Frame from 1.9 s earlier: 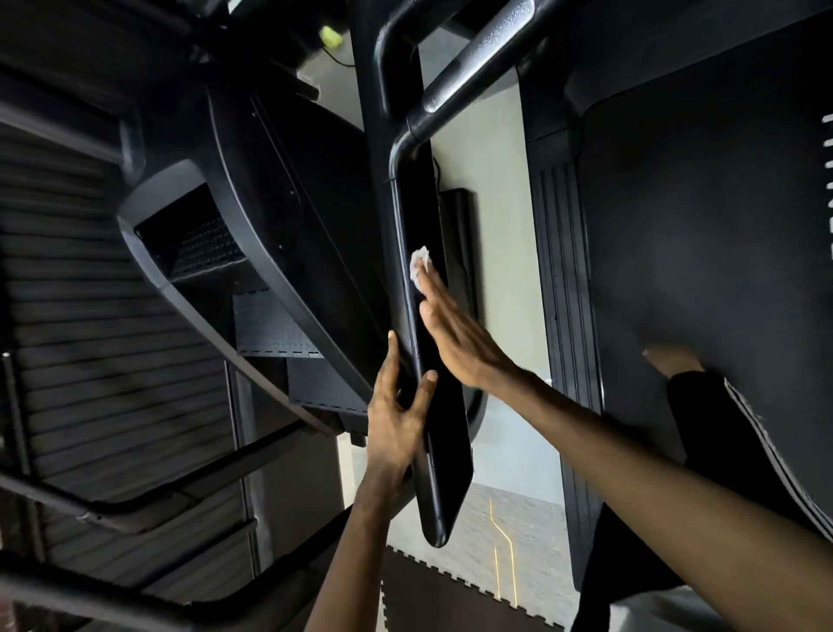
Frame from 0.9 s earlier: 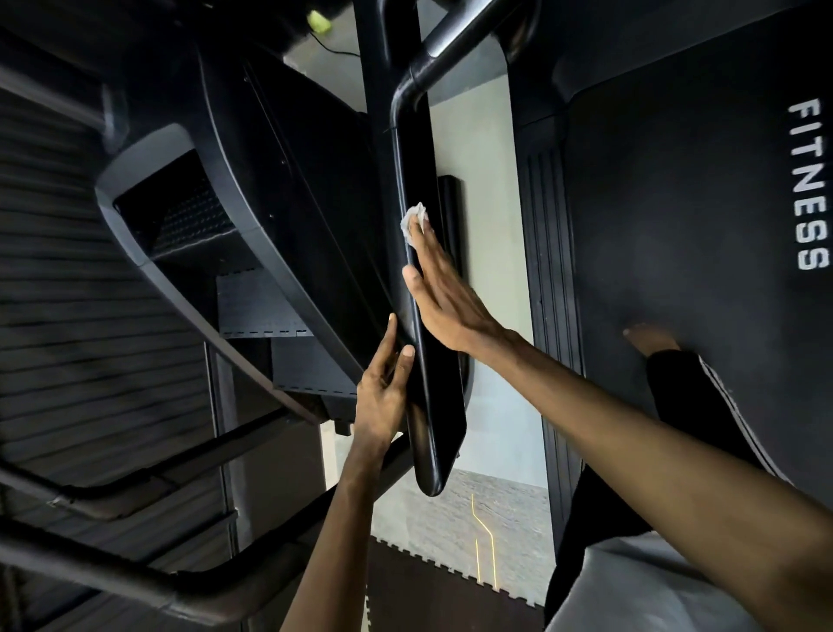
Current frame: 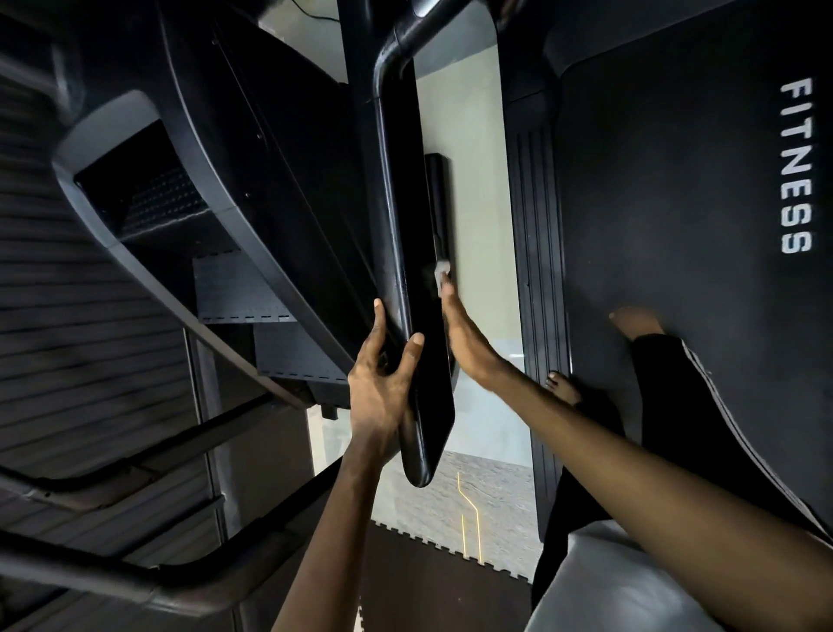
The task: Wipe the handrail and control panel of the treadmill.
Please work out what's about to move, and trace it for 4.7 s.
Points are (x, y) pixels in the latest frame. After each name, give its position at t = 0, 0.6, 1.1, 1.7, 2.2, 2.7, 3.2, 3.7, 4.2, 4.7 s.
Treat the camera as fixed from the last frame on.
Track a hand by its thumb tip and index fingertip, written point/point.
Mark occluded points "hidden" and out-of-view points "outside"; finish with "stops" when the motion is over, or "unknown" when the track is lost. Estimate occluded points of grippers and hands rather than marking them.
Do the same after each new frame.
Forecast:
small white wipe: hidden hidden hidden (453, 410) (451, 377) (416, 348) (393, 263) (365, 186) (367, 62) (341, 1)
left hand: (421, 337)/(381, 299) (412, 340)/(379, 301) (409, 382)/(385, 341) (410, 388)/(385, 344) (410, 388)/(386, 345) (398, 380)/(385, 343) (395, 337)/(377, 300) (404, 276)/(366, 247) (396, 213)/(360, 194) (379, 106)/(343, 85)

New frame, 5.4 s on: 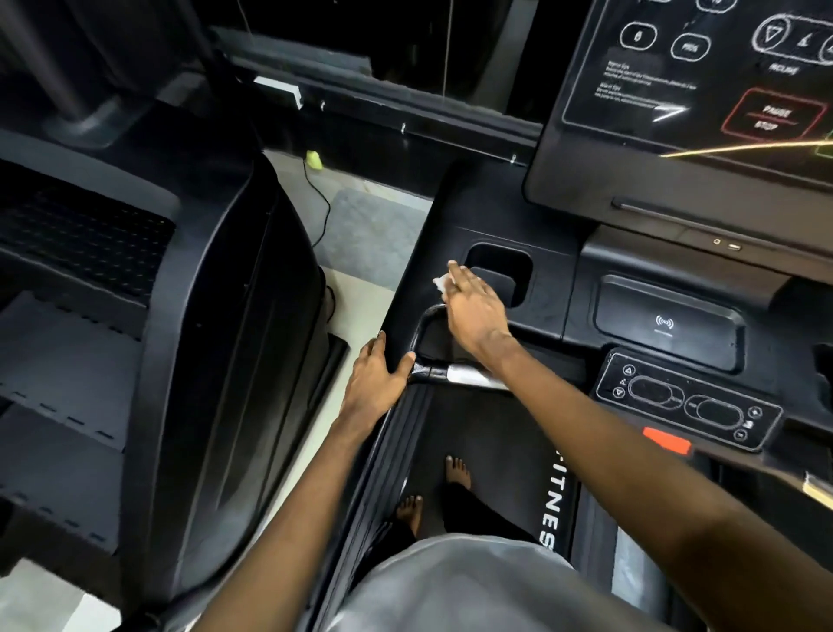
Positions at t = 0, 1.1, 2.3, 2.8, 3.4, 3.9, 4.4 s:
small white wipe: (442, 284) (419, 258) (436, 221) (505, 230) (538, 276) (539, 282) (539, 268)
left hand: (410, 355)/(379, 333) (426, 328)/(391, 310) (442, 300)/(407, 274) (446, 298)/(419, 273) (450, 305)/(442, 283) (449, 321)/(429, 278) (450, 318)/(428, 276)
right hand: (452, 304)/(446, 280) (421, 275)/(425, 249) (424, 238)/(449, 214) (486, 250)/(521, 229) (523, 296)/(554, 270) (548, 299)/(537, 281) (555, 285)/(543, 274)

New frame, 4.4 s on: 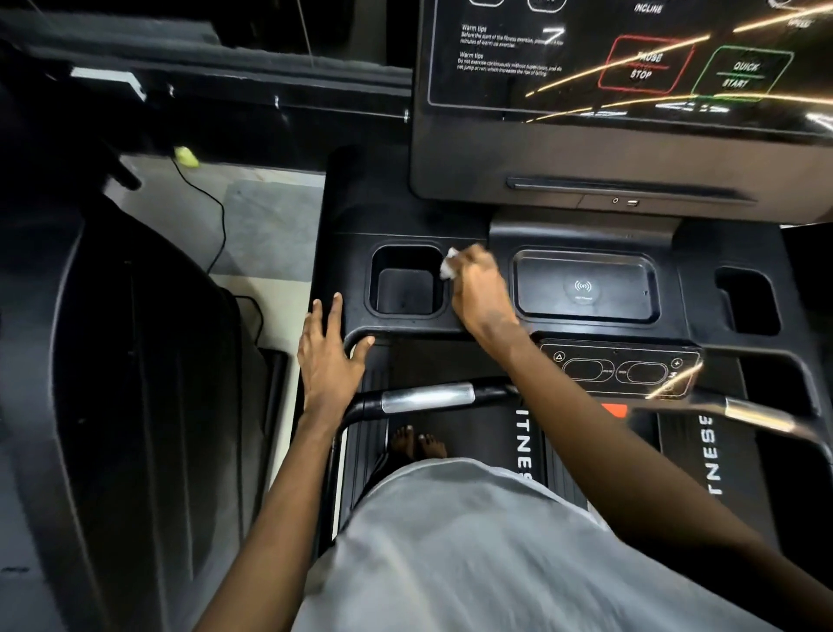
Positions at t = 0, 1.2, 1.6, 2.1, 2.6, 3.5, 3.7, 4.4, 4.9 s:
small white wipe: (449, 263) (382, 308) (379, 305) (375, 301) (380, 263) (386, 296) (399, 301) (453, 321) (480, 281)
left hand: (370, 339)/(335, 299) (361, 338)/(326, 304) (360, 335)/(327, 303) (363, 336)/(327, 305) (363, 336)/(326, 304) (372, 333)/(345, 307) (372, 335)/(345, 306) (408, 343)/(398, 307) (427, 334)/(416, 307)
right hand: (469, 278)/(455, 268) (411, 331)/(387, 305) (371, 328)/(382, 311) (391, 309)/(381, 313) (383, 274)/(380, 267) (402, 292)/(393, 288) (416, 286)/(409, 284) (456, 313)/(449, 317) (460, 350)/(473, 289)

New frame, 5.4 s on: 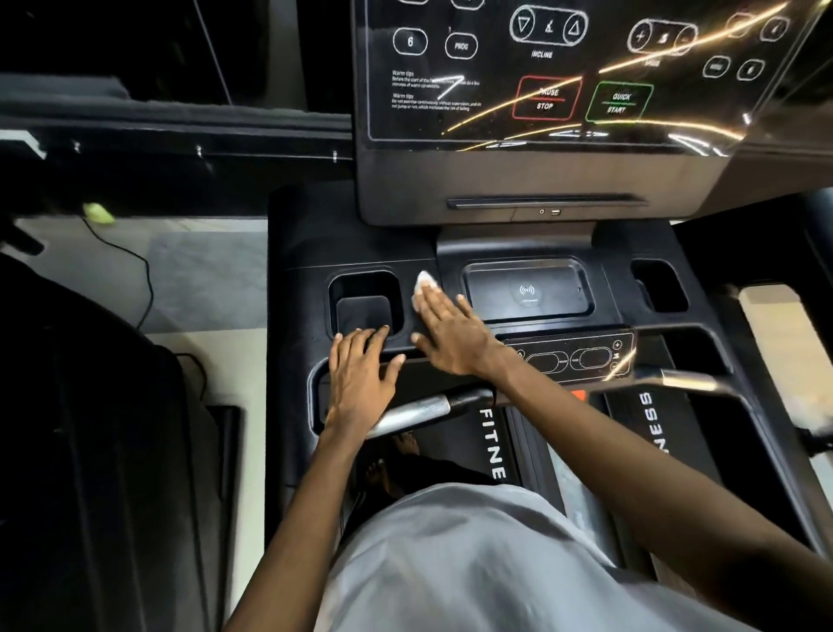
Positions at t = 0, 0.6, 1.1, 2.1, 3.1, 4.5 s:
small white wipe: (424, 283) (444, 259) (465, 313) (442, 339) (476, 304) (476, 253)
left hand: (397, 355)/(380, 330) (409, 343)/(391, 327) (426, 331)/(393, 295) (392, 338)/(389, 328) (435, 334)/(399, 303) (445, 323)/(411, 296)
right hand: (415, 338)/(420, 292) (434, 291)/(438, 260) (474, 318)/(465, 320) (452, 349)/(436, 337) (482, 306)/(472, 296) (465, 284)/(472, 252)

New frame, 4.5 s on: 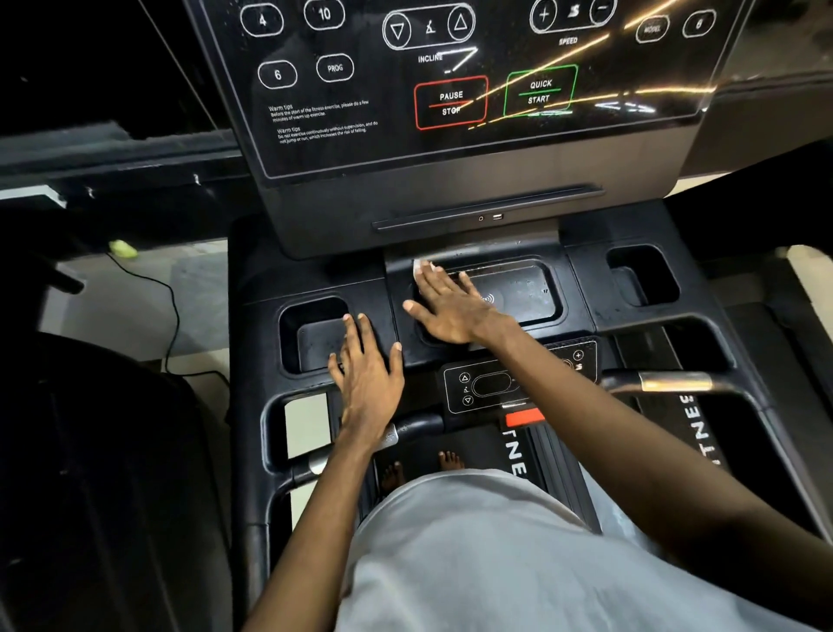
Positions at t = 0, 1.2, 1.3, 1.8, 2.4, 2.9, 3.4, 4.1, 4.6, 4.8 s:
small white wipe: (422, 268) (468, 323) (471, 321) (473, 331) (502, 322) (510, 327) (514, 327) (489, 287) (494, 269) (505, 271)
left hand: (395, 345)/(361, 320) (412, 364)/(393, 330) (411, 362)/(396, 332) (454, 371)/(452, 350) (477, 368)/(452, 352) (480, 368)/(458, 352) (500, 359)/(480, 344) (505, 358)/(483, 349) stops
right hand: (411, 303)/(421, 266) (482, 328)/(470, 316) (485, 327)/(470, 316) (484, 333)/(474, 328) (513, 327)/(499, 323) (518, 323)/(504, 323) (525, 330)/(509, 325) (507, 288)/(490, 288) (510, 277)/(494, 274) (520, 274)/(506, 274)

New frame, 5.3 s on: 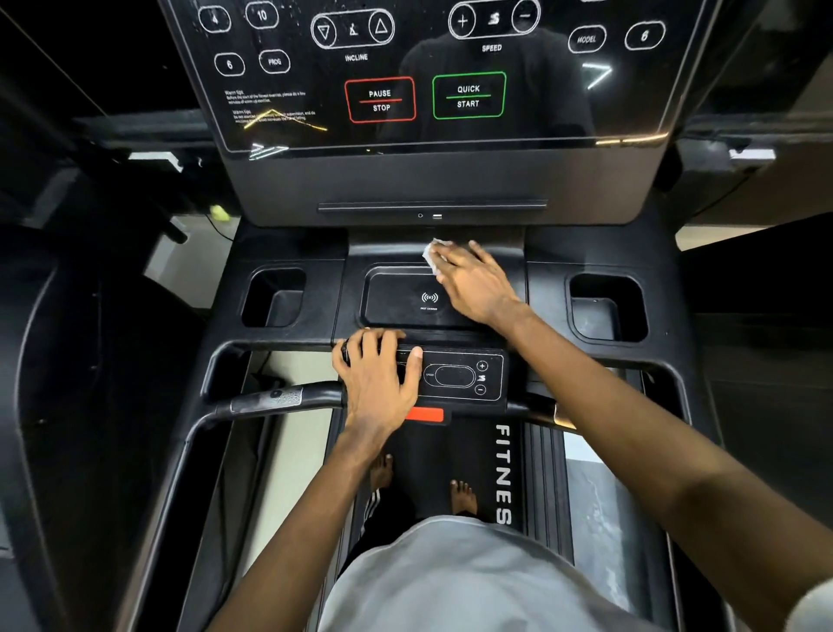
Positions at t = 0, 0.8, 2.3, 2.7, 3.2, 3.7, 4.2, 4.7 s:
small white wipe: (435, 253) (503, 266) (516, 298) (535, 325) (555, 301) (641, 354) (627, 344) (644, 336)
left hand: (411, 350)/(397, 345) (454, 349)/(434, 341) (484, 356)/(476, 339) (503, 354)/(479, 340) (504, 352)/(479, 345) (556, 343)/(561, 318) (561, 350)/(578, 305) (560, 356)/(581, 308)
right hand: (444, 274)/(433, 251) (498, 287)/(500, 261) (518, 323)/(515, 294) (532, 348)/(538, 315) (548, 322)/(557, 292) (642, 373)/(651, 350) (615, 368)/(635, 338) (642, 355)/(653, 332)

